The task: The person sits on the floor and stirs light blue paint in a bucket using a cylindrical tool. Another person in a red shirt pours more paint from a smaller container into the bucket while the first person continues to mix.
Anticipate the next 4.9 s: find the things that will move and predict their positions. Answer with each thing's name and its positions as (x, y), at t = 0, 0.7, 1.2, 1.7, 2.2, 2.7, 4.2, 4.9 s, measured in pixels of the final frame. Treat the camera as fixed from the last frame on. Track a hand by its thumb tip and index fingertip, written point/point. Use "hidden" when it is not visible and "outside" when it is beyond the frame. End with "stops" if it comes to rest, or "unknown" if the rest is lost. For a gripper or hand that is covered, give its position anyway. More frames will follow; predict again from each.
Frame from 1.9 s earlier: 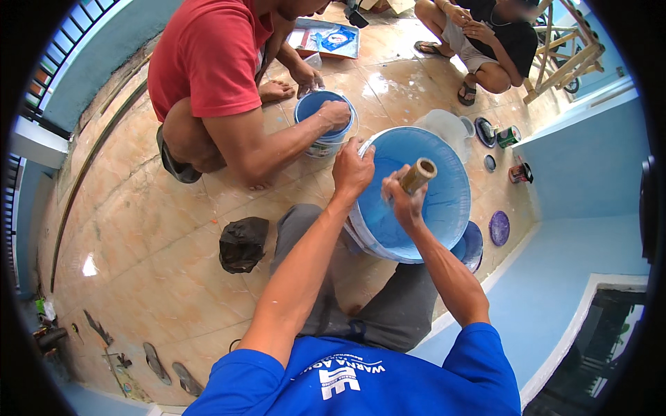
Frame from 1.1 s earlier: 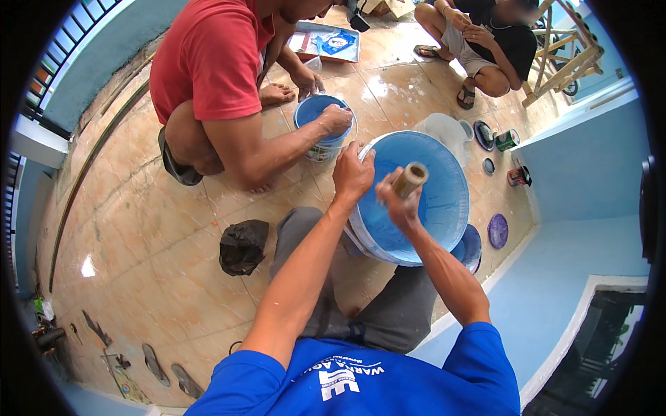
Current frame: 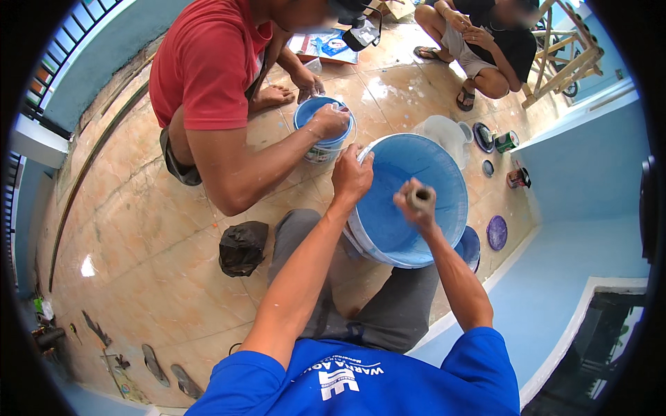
bamboo stirring stick: (416, 199) (420, 182) (401, 175) (397, 215) (423, 193) (406, 184) (401, 204) (422, 227)
right hand: (394, 195)/(403, 199) (396, 178)/(403, 184) (376, 171)/(381, 170) (372, 215)/(381, 215) (401, 189)/(408, 194) (378, 182)/(388, 185) (374, 202)/(386, 204) (403, 221)/(412, 224)

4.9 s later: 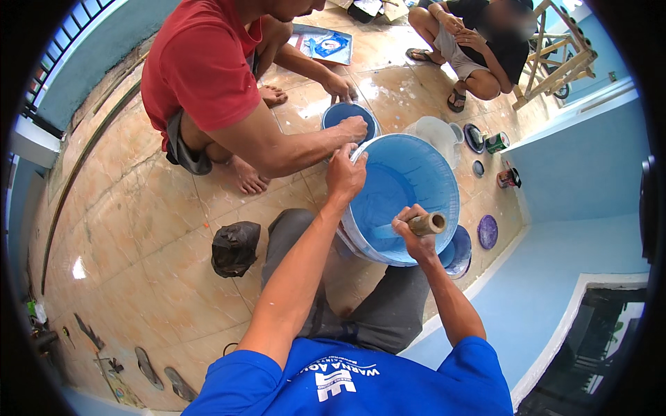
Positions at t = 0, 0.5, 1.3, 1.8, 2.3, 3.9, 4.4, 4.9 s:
bamboo stirring stick: (414, 226) (426, 178) (410, 213) (419, 164) (398, 215) (423, 184) (411, 180) (422, 223)
right hand: (395, 221)/(405, 223) (414, 160)/(419, 167) (393, 207)/(402, 208) (407, 149)/(411, 156) (374, 207)/(386, 214) (409, 174)/(414, 180) (395, 166)/(401, 173) (404, 216)/(414, 220)

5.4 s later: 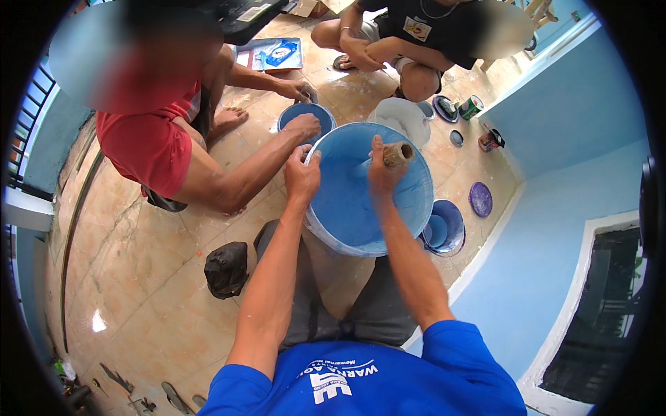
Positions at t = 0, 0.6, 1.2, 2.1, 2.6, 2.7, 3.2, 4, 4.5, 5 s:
bamboo stirring stick: (385, 158) (384, 205) (377, 170) (367, 153) (394, 208) (396, 208) (374, 159) (396, 207) (363, 162) (396, 215)
right hand: (373, 138)/(377, 148) (362, 199)/(371, 204) (356, 157)/(366, 166) (344, 145)/(351, 153) (374, 206)/(386, 209) (376, 206)/(388, 209) (357, 149)/(365, 157) (378, 204)/(389, 208) (340, 156)/(349, 161) (377, 214)/(387, 216)

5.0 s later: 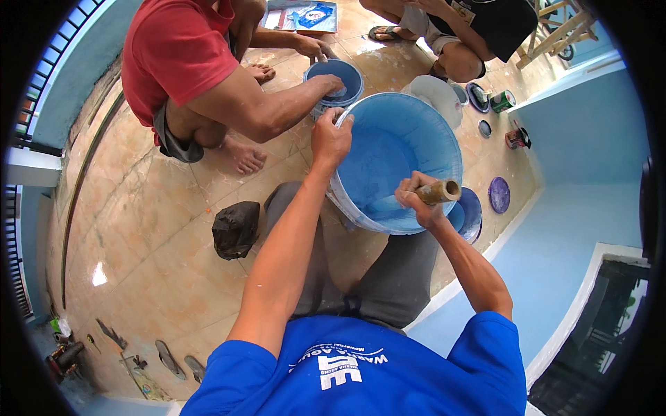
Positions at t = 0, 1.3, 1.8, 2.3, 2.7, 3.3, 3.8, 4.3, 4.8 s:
bamboo stirring stick: (423, 194) (419, 185) (393, 130) (419, 178) (431, 183) (388, 145) (417, 191) (409, 137) (421, 170)
right hand: (403, 191)/(413, 194) (401, 180)/(411, 183) (371, 127)/(380, 132) (402, 171)/(410, 177) (417, 175)/(426, 181) (362, 138)/(371, 142) (399, 186)/(409, 190) (390, 132)/(399, 136) (406, 162)/(412, 170)

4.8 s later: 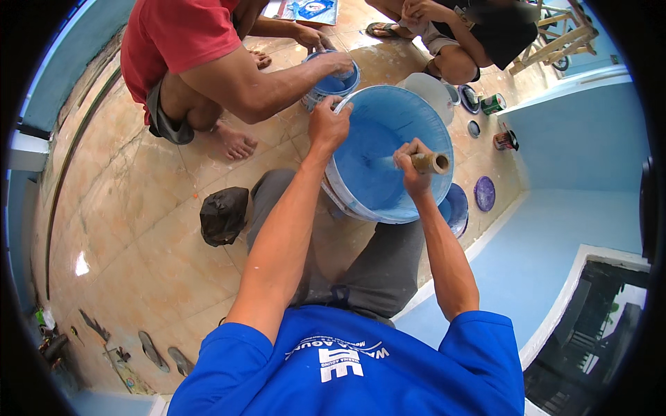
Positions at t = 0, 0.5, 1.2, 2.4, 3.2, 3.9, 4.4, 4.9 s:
bamboo stirring stick: (414, 162) (417, 171) (405, 146) (402, 141) (425, 165) (393, 144) (407, 184) (414, 123)
right hand: (400, 153)/(406, 161) (401, 164)/(410, 169) (385, 136)/(392, 143) (382, 129)/(387, 136) (406, 156)/(415, 163) (372, 135)/(379, 139) (392, 178)/(401, 182) (397, 112)/(403, 116)

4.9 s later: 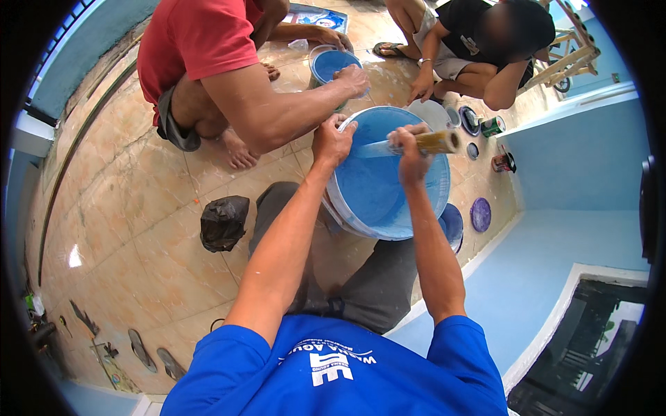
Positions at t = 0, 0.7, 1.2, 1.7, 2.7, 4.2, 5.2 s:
bamboo stirring stick: (414, 145) (412, 201) (408, 141) (417, 195) (493, 193) (409, 192) (393, 185)
right hand: (398, 133)/(404, 137) (396, 196)/(405, 200) (389, 133)/(398, 139) (401, 189)/(409, 193) (580, 209)/(566, 215) (390, 185)/(399, 191) (375, 172)/(383, 179)

